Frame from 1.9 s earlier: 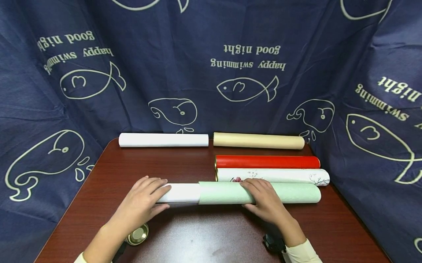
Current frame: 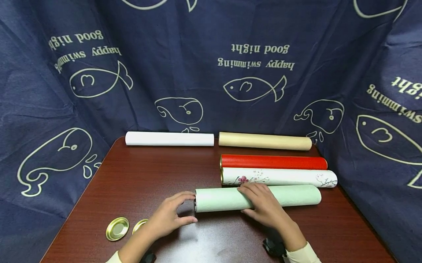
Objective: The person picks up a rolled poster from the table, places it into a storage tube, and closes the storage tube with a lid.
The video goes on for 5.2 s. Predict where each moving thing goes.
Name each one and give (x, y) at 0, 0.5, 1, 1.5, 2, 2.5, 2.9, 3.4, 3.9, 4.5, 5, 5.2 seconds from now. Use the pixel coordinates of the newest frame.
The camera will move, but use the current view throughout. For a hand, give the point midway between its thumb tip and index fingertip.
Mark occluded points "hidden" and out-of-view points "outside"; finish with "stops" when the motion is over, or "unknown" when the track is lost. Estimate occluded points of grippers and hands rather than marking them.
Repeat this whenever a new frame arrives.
pale green storage tube: (258, 198) (260, 198) (258, 197) (257, 198) (257, 198) (259, 198) (260, 198) (259, 196) (262, 196) (284, 189) (281, 180) (280, 176)
gold metal lid: (142, 228) (142, 228) (142, 228) (143, 230) (149, 218) (176, 201) (195, 197) (197, 197) (201, 197) (224, 187) (223, 180) (223, 176)
red storage tube: (273, 162) (273, 162) (273, 162) (273, 162) (273, 162) (273, 162) (273, 162) (273, 162) (273, 162) (273, 162) (271, 154) (270, 151)
white floral storage tube: (278, 177) (278, 177) (278, 177) (278, 177) (278, 177) (278, 177) (278, 177) (278, 177) (278, 177) (278, 177) (275, 166) (274, 162)
left hand: (201, 211) (195, 210) (171, 219) (158, 233) (160, 218) (184, 201) (201, 199) (204, 200) (203, 198) (171, 180) (166, 174) (165, 170)
right hand: (243, 201) (245, 200) (245, 200) (245, 200) (244, 201) (244, 201) (245, 200) (246, 200) (248, 200) (267, 192) (265, 184) (264, 180)

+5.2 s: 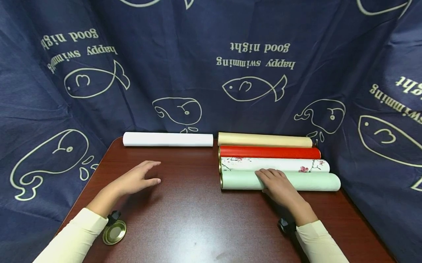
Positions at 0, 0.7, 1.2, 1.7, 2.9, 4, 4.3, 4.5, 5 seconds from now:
pale green storage tube: (280, 181) (275, 170) (280, 174) stops
cream storage tube: (264, 140) (264, 140) (264, 140) (264, 140) (263, 139) (260, 142) (259, 139) (261, 132) (292, 189)
white rolled poster: (168, 140) (168, 139) (168, 143) (166, 147) (138, 177) (143, 178) (145, 178) (149, 176) (145, 178)
left hand: (163, 172) (174, 144) (175, 145) (172, 148) (142, 178) (146, 180) (148, 179) (152, 179) (148, 181)
right hand: (264, 181) (263, 179) (267, 167) (266, 145) (251, 138) (247, 142) (247, 139) (249, 134) (268, 178)

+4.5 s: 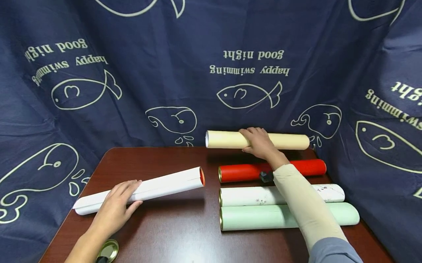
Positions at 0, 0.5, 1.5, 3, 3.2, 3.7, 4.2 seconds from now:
pale green storage tube: (288, 216) (288, 216) (287, 207) (279, 190) stops
cream storage tube: (257, 140) (290, 202) (279, 200) (274, 201) (274, 202) (269, 204) (267, 206)
white rolled poster: (140, 191) (136, 192) (136, 190) (137, 194) (135, 194) (141, 196) (141, 208)
gold metal lid: (221, 219) (221, 219) (221, 209) (217, 178) (217, 178) (217, 178) hidden
red storage tube: (272, 171) (272, 171) (281, 179) (277, 169) stops
white floral storage tube: (281, 195) (281, 195) (285, 190) (285, 185) stops
left hand: (144, 192) (140, 195) (143, 191) (147, 195) (146, 194) (154, 198) (172, 208)
right hand: (245, 142) (265, 189) (261, 195) (257, 200) (257, 201) (252, 206) (248, 207)

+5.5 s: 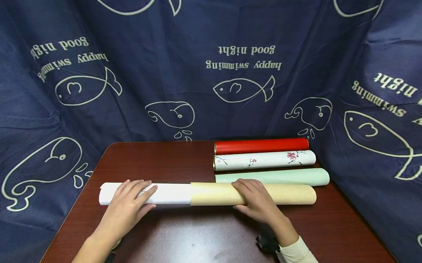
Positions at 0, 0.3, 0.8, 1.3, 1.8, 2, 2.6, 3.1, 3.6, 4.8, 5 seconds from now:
white rolled poster: (165, 194) (180, 196) (178, 197) (176, 194) (182, 197) (183, 198) (185, 195) hidden hidden hidden hidden
left hand: (160, 196) (182, 198) (183, 201) (167, 196) (185, 197) (187, 199) (187, 197) (194, 195) (169, 199) (123, 238) (126, 235)

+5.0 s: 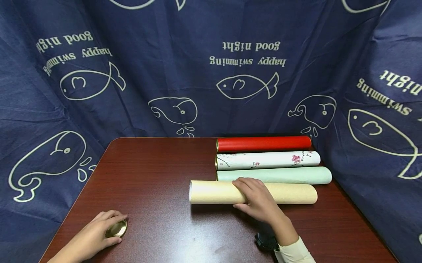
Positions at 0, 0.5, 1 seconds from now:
gold metal lid: (117, 229) (147, 209) (184, 198)
left hand: (129, 229) (157, 209) (188, 199)

